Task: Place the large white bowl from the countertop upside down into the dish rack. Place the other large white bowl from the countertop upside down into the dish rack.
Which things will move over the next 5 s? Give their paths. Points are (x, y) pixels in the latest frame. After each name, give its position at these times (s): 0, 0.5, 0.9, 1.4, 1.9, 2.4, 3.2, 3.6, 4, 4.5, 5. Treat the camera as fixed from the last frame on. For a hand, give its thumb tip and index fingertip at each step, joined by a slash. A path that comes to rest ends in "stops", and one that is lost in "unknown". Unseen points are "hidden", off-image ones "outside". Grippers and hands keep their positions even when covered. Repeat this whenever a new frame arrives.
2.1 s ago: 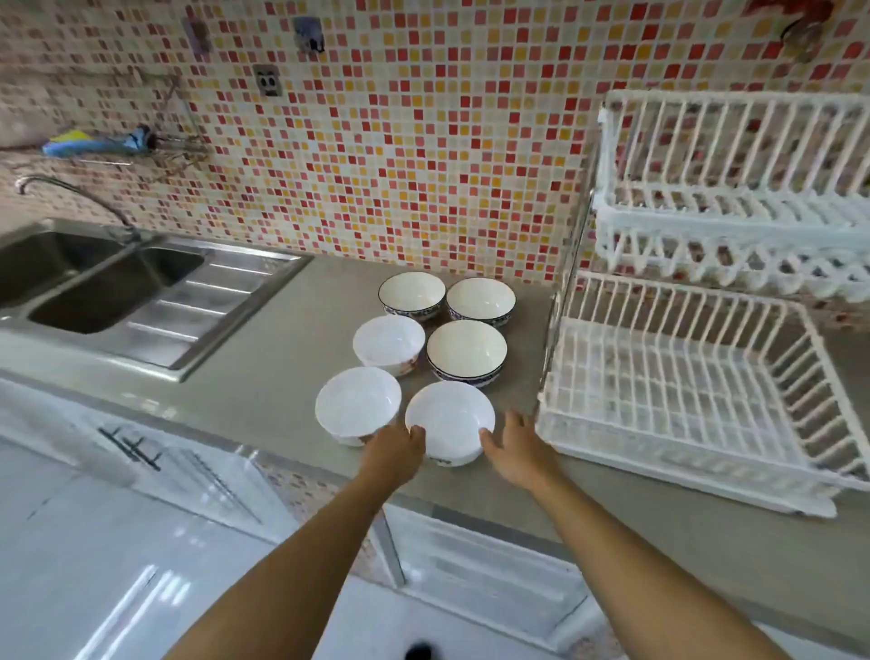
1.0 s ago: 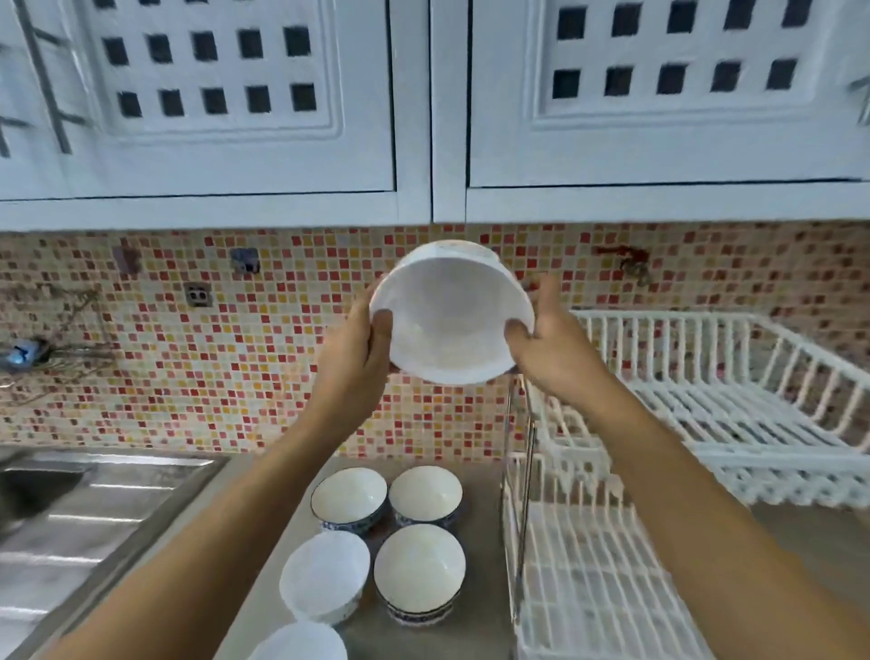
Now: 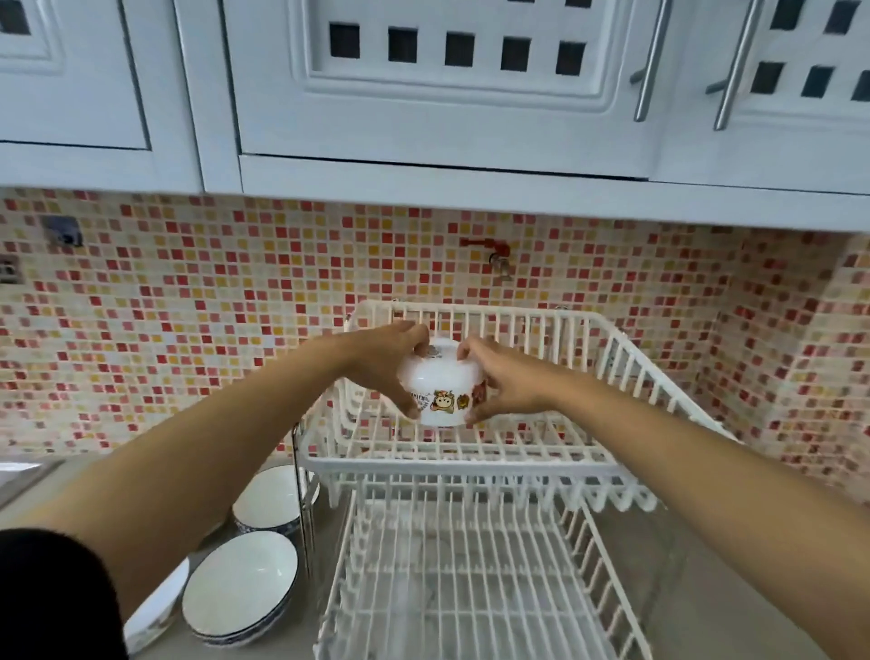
white cartoon-print bowl: (443, 384) (434, 386) (420, 393) stops
white cartoon-print bowl: outside outside outside outside outside (14, 563) (385, 292) (442, 333) (439, 367) (435, 371) (444, 356)
left hand: (419, 417)/(425, 355) (403, 416)/(416, 355) (353, 314)/(365, 274) (32, 459)/(43, 439) outside outside (358, 306)/(369, 253) (439, 366)/(429, 310) (443, 400)/(424, 338) (437, 391)/(419, 327) (183, 317)/(178, 308)
right hand: (462, 421)/(457, 359) (456, 429)/(447, 348) (406, 345)/(415, 273) (93, 472)/(130, 422) outside (7, 557)/(71, 533) (399, 351)/(399, 252) (458, 391)/(454, 305) (459, 410)/(450, 344) (456, 424)/(442, 329) (191, 328)/(230, 288)

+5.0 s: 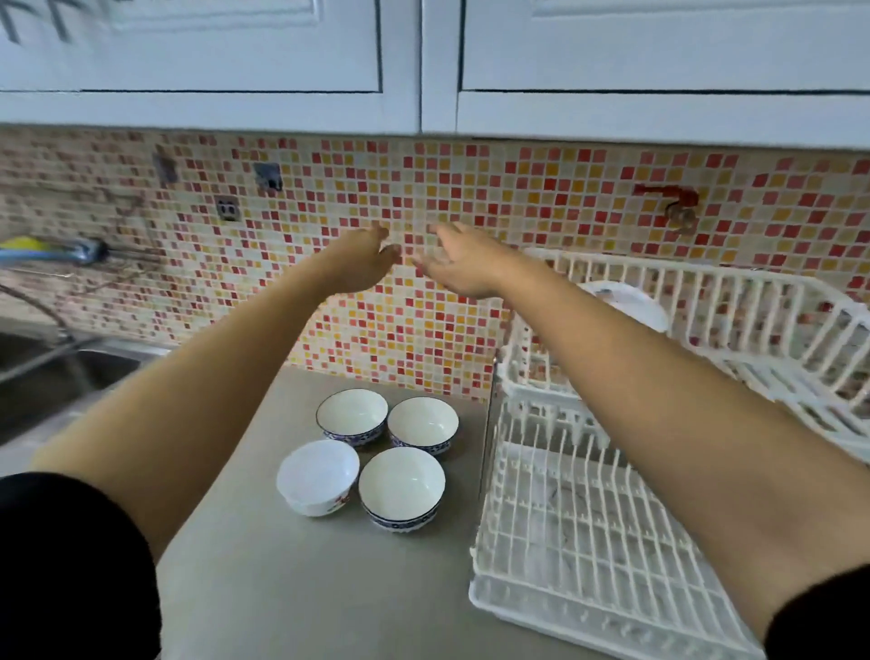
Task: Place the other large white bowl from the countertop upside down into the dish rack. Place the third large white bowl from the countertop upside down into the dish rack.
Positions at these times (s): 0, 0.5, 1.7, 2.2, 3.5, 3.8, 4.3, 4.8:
white cartoon-print bowl: (318, 476) (318, 476) (315, 313) (408, 233) (625, 340) stops
left hand: (392, 250)/(381, 242) (273, 422)/(256, 419) (275, 338)/(278, 320) (341, 143)/(396, 177) (614, 388)/(625, 308) (612, 384)/(634, 294) (574, 233)/(572, 190) (370, 286)/(367, 269)
right hand: (402, 260)/(426, 226) (324, 425)/(346, 413) (312, 286)/(343, 297) (386, 233)/(423, 170) (658, 405)/(665, 284) (651, 406)/(662, 280) (635, 260)/(648, 199) (390, 306)/(429, 275)

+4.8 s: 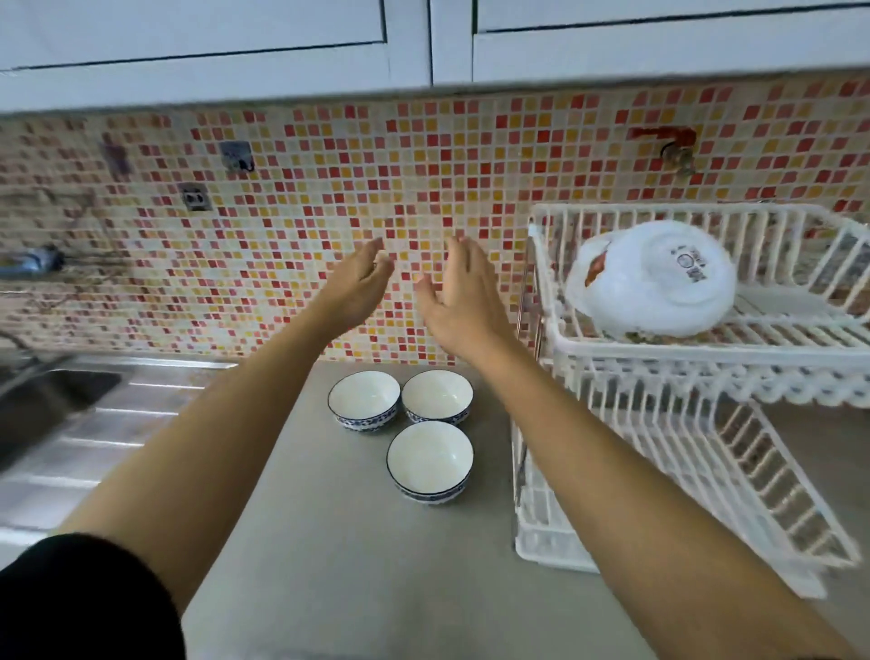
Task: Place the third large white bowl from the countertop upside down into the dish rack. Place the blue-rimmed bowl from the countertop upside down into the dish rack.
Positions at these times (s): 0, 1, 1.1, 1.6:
blue-rimmed bowl with patterned bands: (430, 461) (420, 452) (406, 435) (354, 228)
left hand: (392, 260)/(381, 243) (376, 471)/(372, 454) (360, 444)/(361, 427) (305, 215)/(304, 176)
right hand: (420, 279)/(452, 241) (451, 465)/(454, 459) (447, 441)/(447, 430) (425, 216)/(429, 156)

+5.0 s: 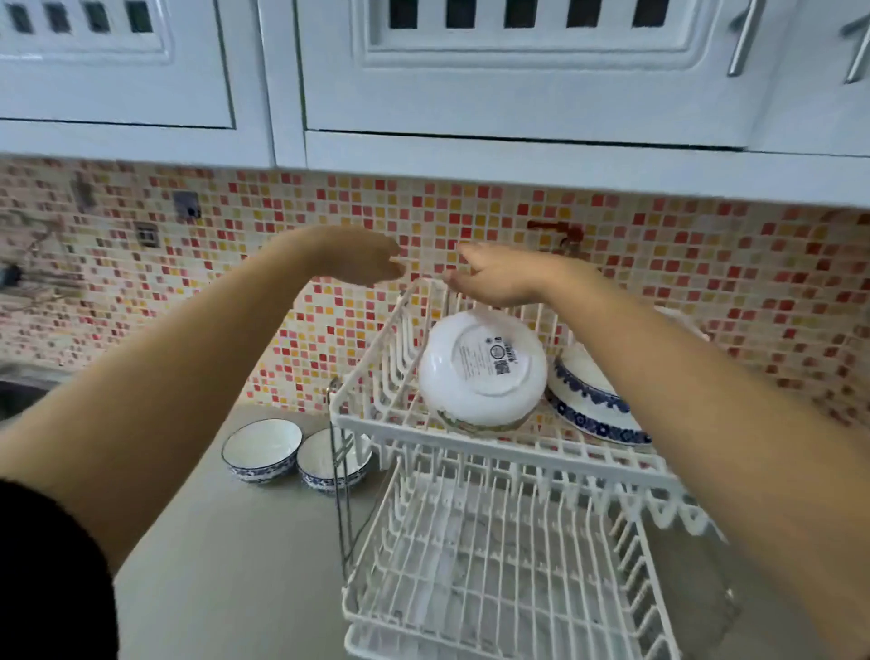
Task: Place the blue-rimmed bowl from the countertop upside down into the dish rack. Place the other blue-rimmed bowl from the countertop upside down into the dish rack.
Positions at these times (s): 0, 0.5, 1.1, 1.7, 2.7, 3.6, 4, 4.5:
blue-rimmed floral bowl: (334, 459) (334, 459) (325, 453) (338, 458) (160, 256) (629, 253) (658, 327) (638, 365)
right hand: (431, 272)/(448, 244) (266, 337)/(286, 331) (336, 447)/(361, 452) (339, 486)/(350, 483) (215, 293)/(190, 192) (677, 300)/(684, 192) (668, 381)/(678, 302) (649, 411)/(649, 340)

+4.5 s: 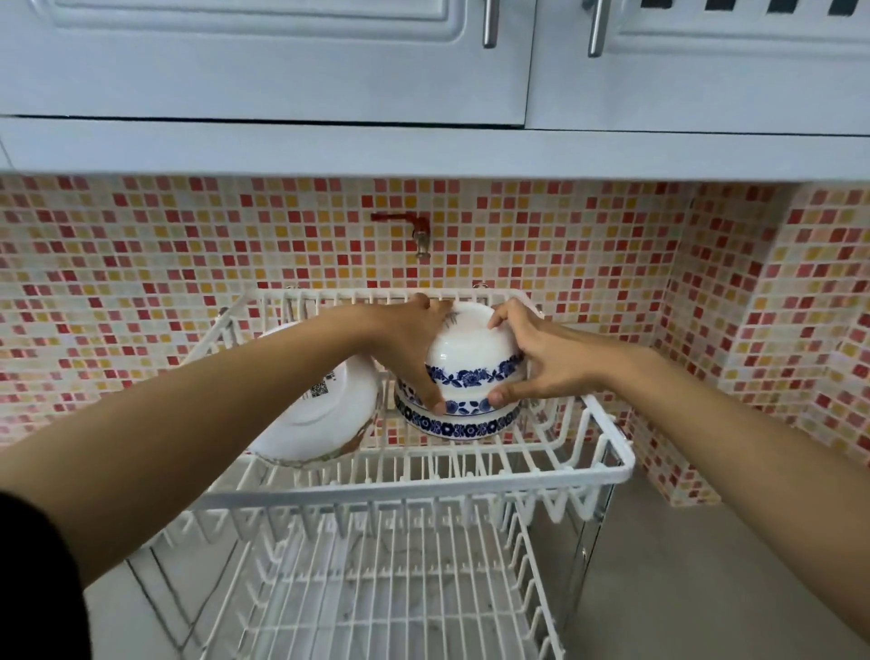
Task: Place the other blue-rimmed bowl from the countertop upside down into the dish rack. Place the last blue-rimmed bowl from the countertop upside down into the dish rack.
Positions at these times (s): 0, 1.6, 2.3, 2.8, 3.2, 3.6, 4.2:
blue-rimmed floral bowl: (465, 359) (419, 354) stops
blue-rimmed floral bowl: (124, 523) (124, 523) (132, 526) (94, 533) (10, 432) outside (361, 234)
left hand: (445, 409)/(461, 304) outside (34, 539)/(26, 544) outside outside outside (145, 250)/(206, 129)
right hand: (484, 404)/(482, 328) (33, 382)/(74, 356) (103, 517)/(144, 527) (82, 537)/(100, 514) outside outside (341, 237)/(342, 128)

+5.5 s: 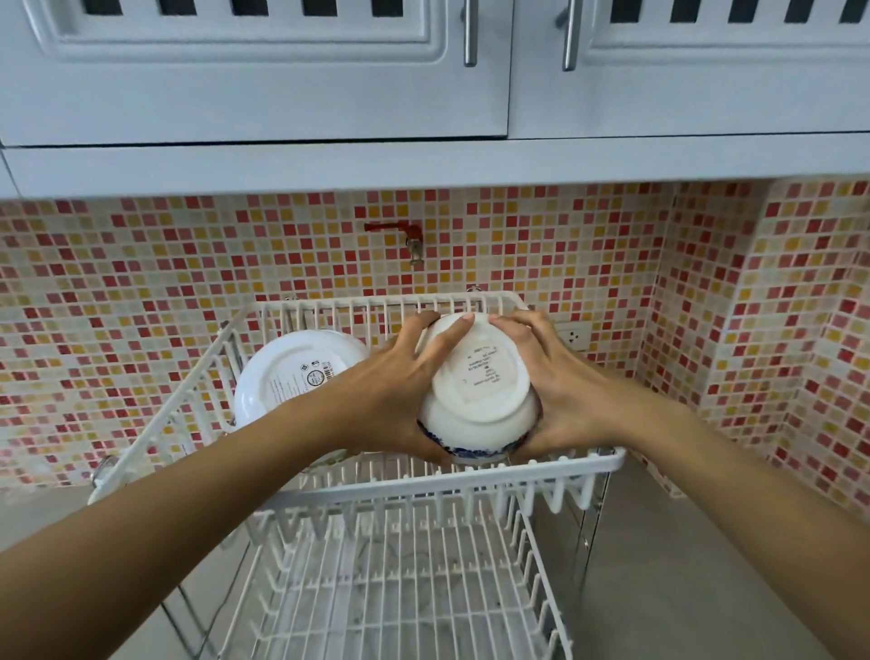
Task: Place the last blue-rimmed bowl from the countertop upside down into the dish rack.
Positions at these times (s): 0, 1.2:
white cartoon-print bowl: (299, 384) (308, 409)
blue-rimmed floral bowl: (476, 388) (453, 390)
left hand: (456, 468)/(474, 314) (333, 436)/(357, 339)
right hand: (504, 462)/(482, 319) (483, 460)/(468, 308)

